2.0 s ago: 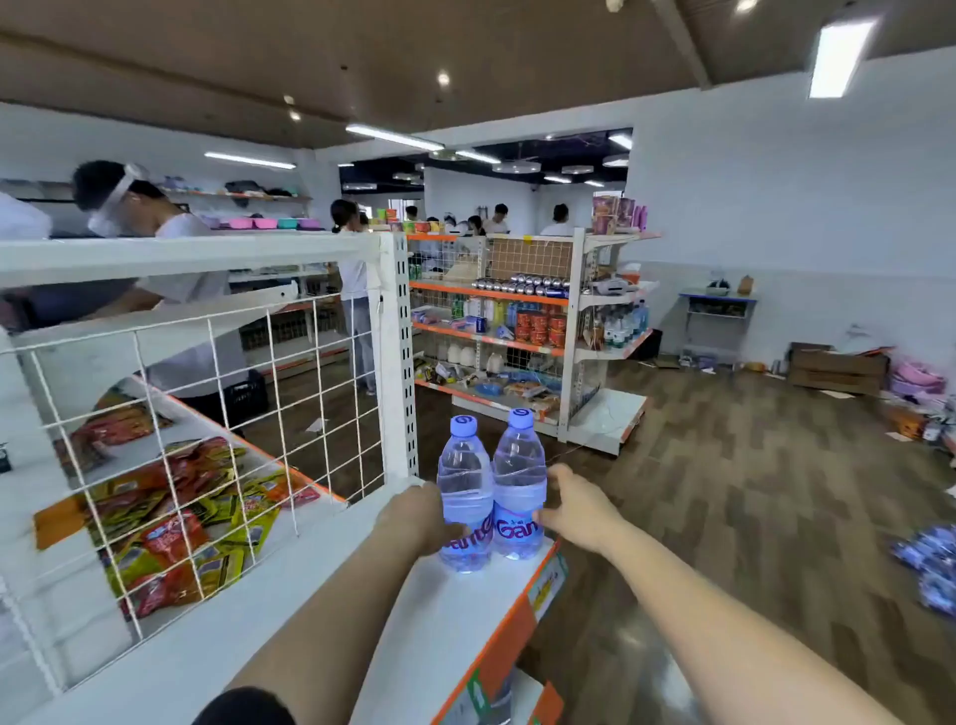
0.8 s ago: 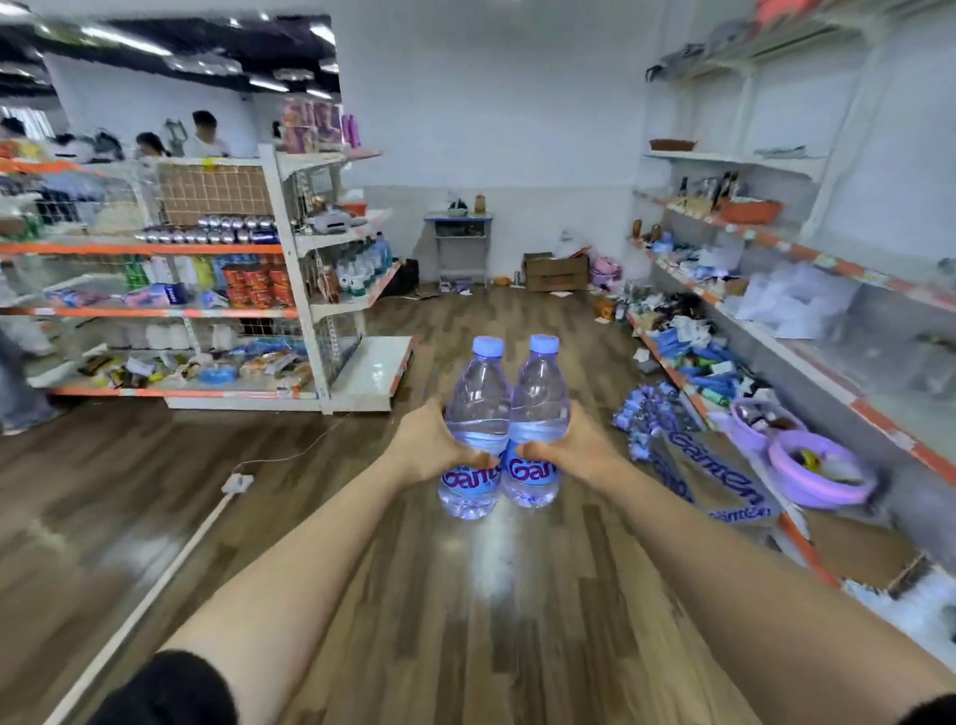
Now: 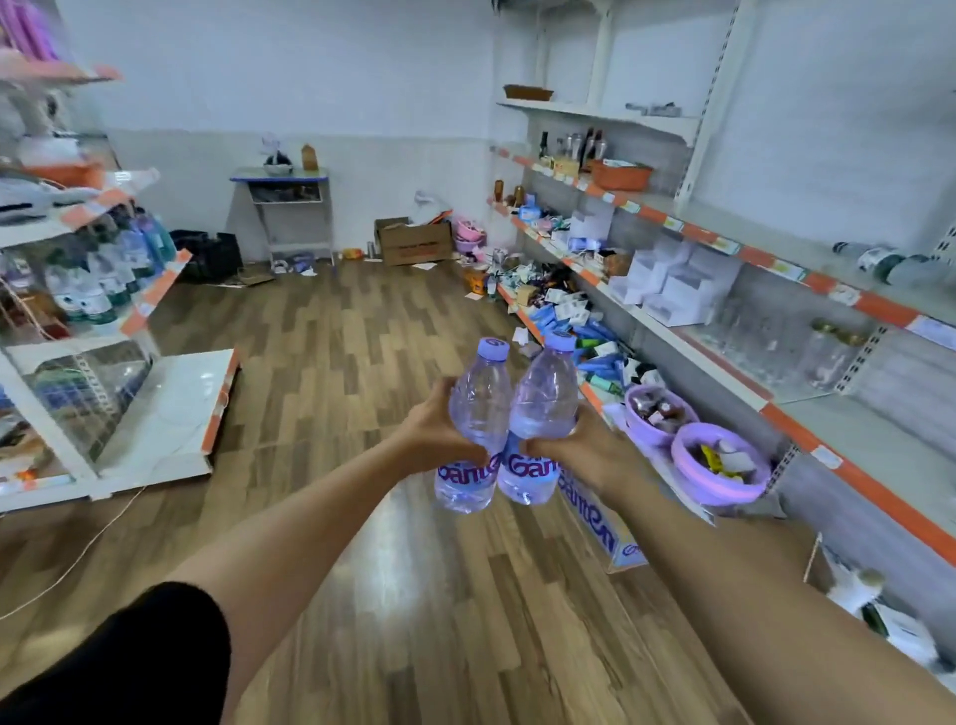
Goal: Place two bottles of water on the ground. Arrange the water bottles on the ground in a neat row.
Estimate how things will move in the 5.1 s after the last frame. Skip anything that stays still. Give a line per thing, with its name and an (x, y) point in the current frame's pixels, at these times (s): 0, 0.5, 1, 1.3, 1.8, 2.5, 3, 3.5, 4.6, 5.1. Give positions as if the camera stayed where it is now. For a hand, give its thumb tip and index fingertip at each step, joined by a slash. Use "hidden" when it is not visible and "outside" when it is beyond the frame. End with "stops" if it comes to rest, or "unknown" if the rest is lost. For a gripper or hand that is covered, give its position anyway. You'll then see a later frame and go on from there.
Ganten water bottle: (474, 428) (498, 338) (496, 301) (517, 313) (558, 379) (557, 473) stops
Ganten water bottle: (539, 420) (535, 334) (528, 313) (544, 333) (578, 398) (568, 490) (566, 495) (565, 482) stops
left hand: (485, 455)/(470, 400) (505, 350)/(498, 322) (503, 303)/(506, 294) (519, 314)/(529, 312) (553, 384)/(566, 381) (551, 479)/(557, 470) (549, 483)/(557, 471) (549, 440)/(565, 435) (588, 430)/(601, 427) (605, 440)/(606, 438)
right hand: (523, 447)/(520, 425) (524, 344)/(525, 341) (511, 306)/(532, 312) (526, 320)/(551, 335) (564, 389)/(591, 400) (556, 485)/(577, 493) (553, 492)/(573, 499) (567, 453)/(585, 466) (599, 440)/(607, 447) (606, 448)/(619, 454)

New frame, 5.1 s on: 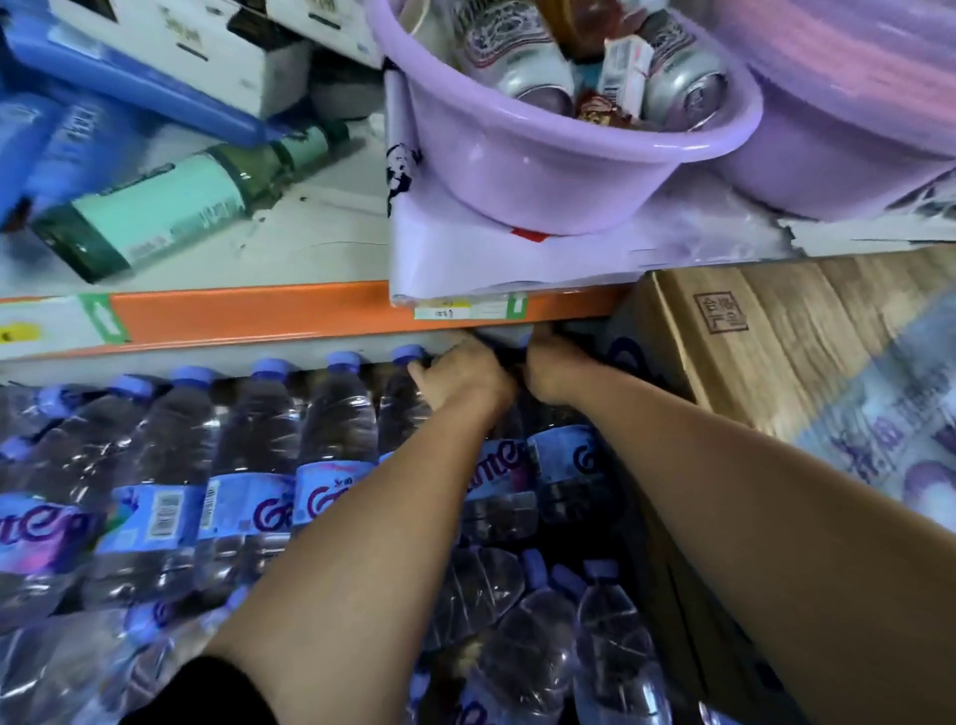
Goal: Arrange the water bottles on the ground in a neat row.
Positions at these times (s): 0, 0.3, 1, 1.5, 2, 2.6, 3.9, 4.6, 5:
Ganten water bottle: (500, 463) (489, 448) (512, 429) (500, 381) (499, 389) (508, 366) stops
Ganten water bottle: (565, 448) (567, 455) (607, 481) (590, 404) (580, 395) (594, 406) (596, 357) stops
Ganten water bottle: (471, 593) (471, 593) (471, 593) (471, 593) (471, 593) (471, 593) (454, 669) (545, 631) (526, 505)
Ganten water bottle: (518, 665) (518, 665) (518, 665) (518, 665) (518, 665) (518, 665) outside (633, 577) (630, 501)
left hand: (490, 361)/(458, 346) (492, 348)/(484, 348) (535, 385)/(525, 342) (539, 341)/(519, 302) (536, 346)/(511, 291) (546, 585)/(540, 546) (479, 619)/(469, 577) (559, 545)/(550, 533) (544, 459)/(534, 416)
right hand: (518, 369)/(540, 334) (514, 375)/(522, 359) (590, 407)/(583, 389) (597, 336)/(592, 313) (589, 322)/(619, 322) (626, 378)/(616, 313) (579, 630)/(540, 611) (633, 520)/(621, 521) (621, 431)/(595, 411)

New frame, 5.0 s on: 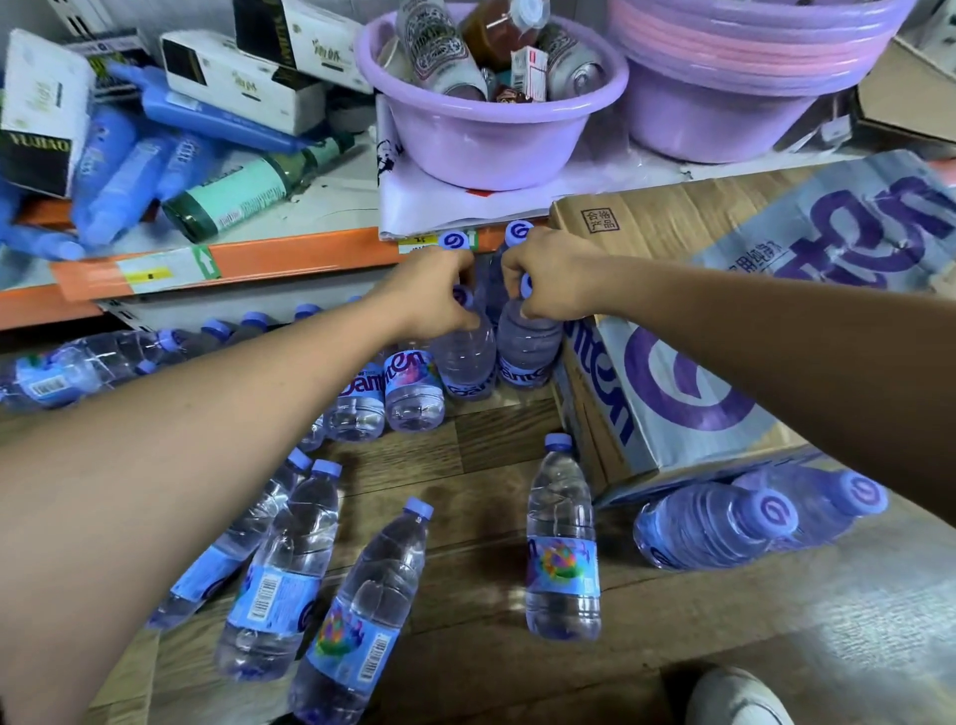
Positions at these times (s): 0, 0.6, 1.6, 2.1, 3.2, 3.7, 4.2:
Ganten water bottle: (465, 347) (468, 348) (466, 342) (463, 322) stops
Ganten water bottle: (529, 336) (527, 336) (525, 335) (524, 314) stops
Ganten water bottle: (361, 616) (361, 616) (361, 616) (361, 616) (424, 472) (447, 426) (475, 409)
Ganten water bottle: (562, 540) (562, 540) (562, 540) (562, 540) (556, 546) (557, 529) (553, 430)
left hand: (477, 321)/(468, 293) (481, 326)/(473, 288) (475, 344)/(433, 301) (438, 469)/(406, 469) (461, 428)/(427, 410) (466, 389)/(444, 377) (482, 389)/(494, 371)
right hand: (525, 297)/(512, 290) (531, 298)/(520, 285) (529, 307)/(520, 262) (519, 331)/(523, 321) (525, 462)/(552, 458) (514, 459)/(547, 440) (550, 402)/(538, 379)

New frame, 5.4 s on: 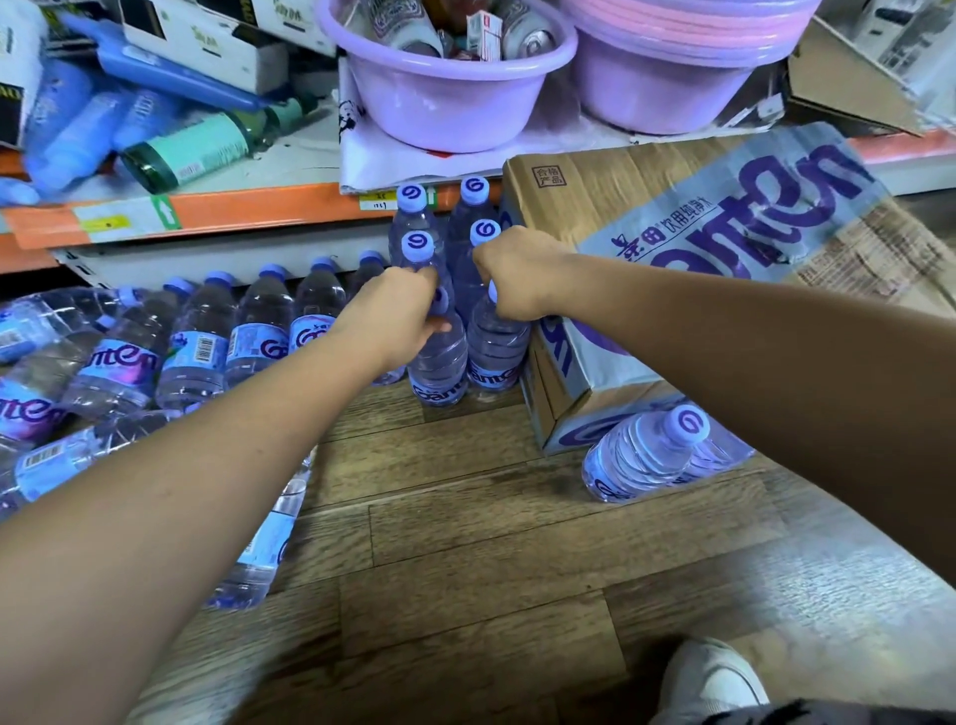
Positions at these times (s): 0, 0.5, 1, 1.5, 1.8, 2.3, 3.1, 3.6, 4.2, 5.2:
Ganten water bottle: (438, 348) (417, 336) stops
Ganten water bottle: (497, 339) (483, 314) stops
Ganten water bottle: (317, 309) (317, 309) (317, 309) (322, 335) (313, 343) (287, 346) (311, 365) (405, 409) (439, 414) (426, 398)
Ganten water bottle: (369, 284) (369, 284) (369, 284) (368, 321) (366, 326) (343, 328) (364, 409) (489, 401) (505, 400) (493, 371)
left hand: (444, 316)/(422, 289) (337, 284)/(321, 284) (292, 302)/(293, 296) (333, 293)/(306, 281) (334, 306)/(315, 301) (297, 268)/(277, 277) (324, 333)/(321, 309) (417, 374)/(403, 350) (461, 377)/(449, 351) (282, 320)/(275, 292)
right hand: (507, 289)/(497, 279) (389, 269)/(394, 254) (345, 283)/(346, 275) (360, 293)/(370, 251) (345, 276)/(380, 243) (307, 267)/(341, 246) (354, 367)/(351, 359) (482, 378)/(481, 357) (519, 377)/(513, 362) (348, 329)/(348, 305)

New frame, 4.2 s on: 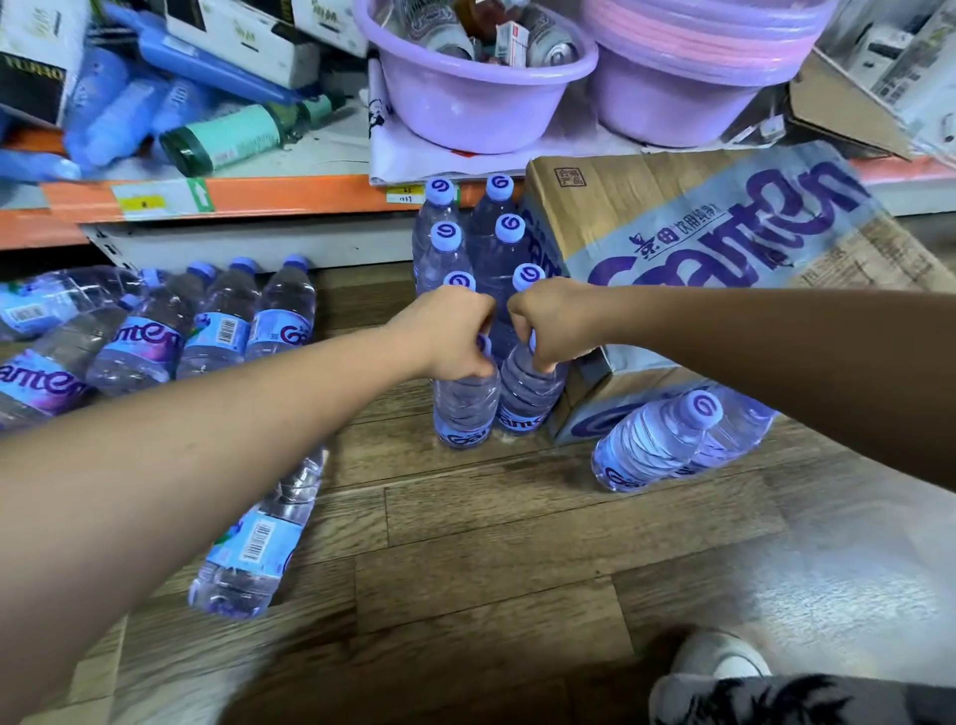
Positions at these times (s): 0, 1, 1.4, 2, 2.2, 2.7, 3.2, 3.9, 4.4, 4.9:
Ganten water bottle: (530, 383) (518, 356) stops
Ganten water bottle: (282, 314) (282, 314) (282, 314) (223, 280) (213, 275) (146, 276) (98, 226) (180, 222) (237, 243) (309, 247)
Ganten water bottle: (261, 531) (261, 531) (261, 531) (271, 539) (270, 539) (266, 536) (279, 480) (362, 274) (368, 263) (379, 241)
left hand: (488, 361)/(477, 335) (315, 302)/(307, 276) (275, 294)/(250, 274) (325, 295)/(282, 282) (318, 289)/(281, 273) (313, 252)/(279, 252) (284, 223)/(266, 196) (311, 223)/(296, 205) (321, 240)/(314, 225) (342, 242)/(360, 224)
right hand: (542, 363)/(536, 349) (381, 311)/(381, 289) (317, 365)/(341, 353) (298, 434)/(308, 434) (300, 444)/(302, 433) (298, 438)/(296, 440) (293, 405)/(296, 403) (369, 229)/(363, 223) (367, 225)/(372, 219) (388, 191)/(392, 200)

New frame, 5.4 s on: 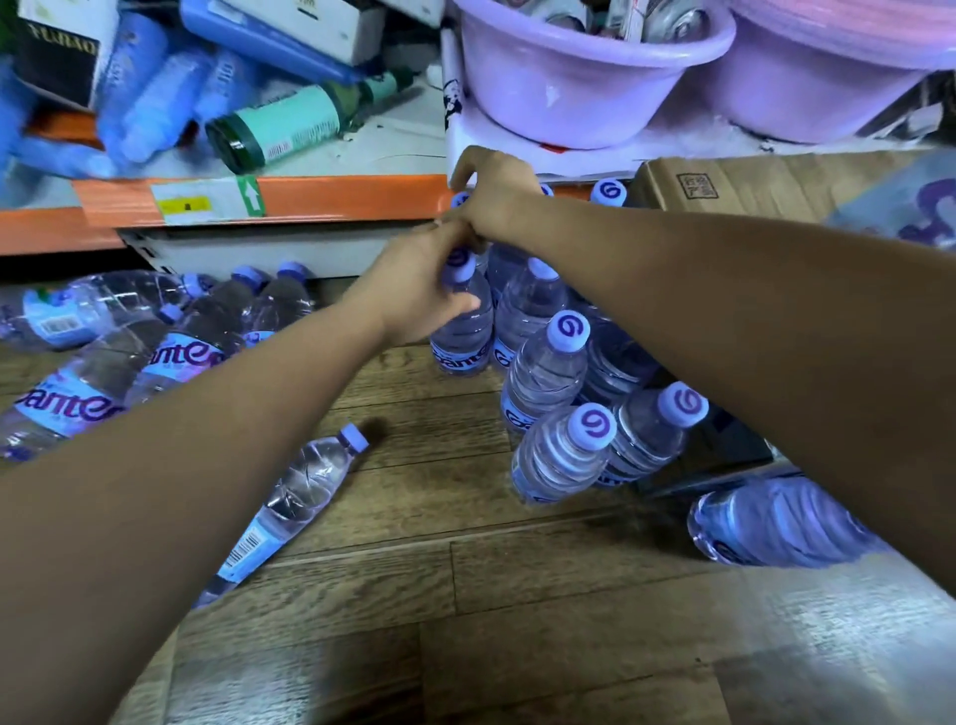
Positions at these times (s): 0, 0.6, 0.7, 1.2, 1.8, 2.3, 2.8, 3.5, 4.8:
Ganten water bottle: (465, 217) (446, 225) (447, 226) (449, 234) (450, 223) (447, 225) (434, 245) stops
Ganten water bottle: (278, 306) (278, 306) (278, 306) (278, 306) (278, 306) (278, 306) (278, 306) (221, 346) (186, 363)
Ganten water bottle: (284, 516) (284, 516) (284, 516) (284, 516) (284, 516) (284, 516) (284, 516) (255, 527) (217, 531)
left hand: (470, 297)/(478, 244) (475, 273)/(452, 250) (474, 274)/(461, 243) (472, 291)/(461, 255) (463, 275)/(452, 246) (482, 304)/(456, 251) (375, 289)/(327, 211) (295, 329)/(265, 305) (262, 312)/(229, 280)
right hand: (461, 202)/(460, 196) (433, 215)/(447, 205) (430, 212)/(450, 205) (432, 213)/(456, 208) (445, 217)/(457, 204) (438, 233)/(450, 194) (416, 202)/(425, 160) (339, 458)/(363, 443) (271, 443)/(283, 426)

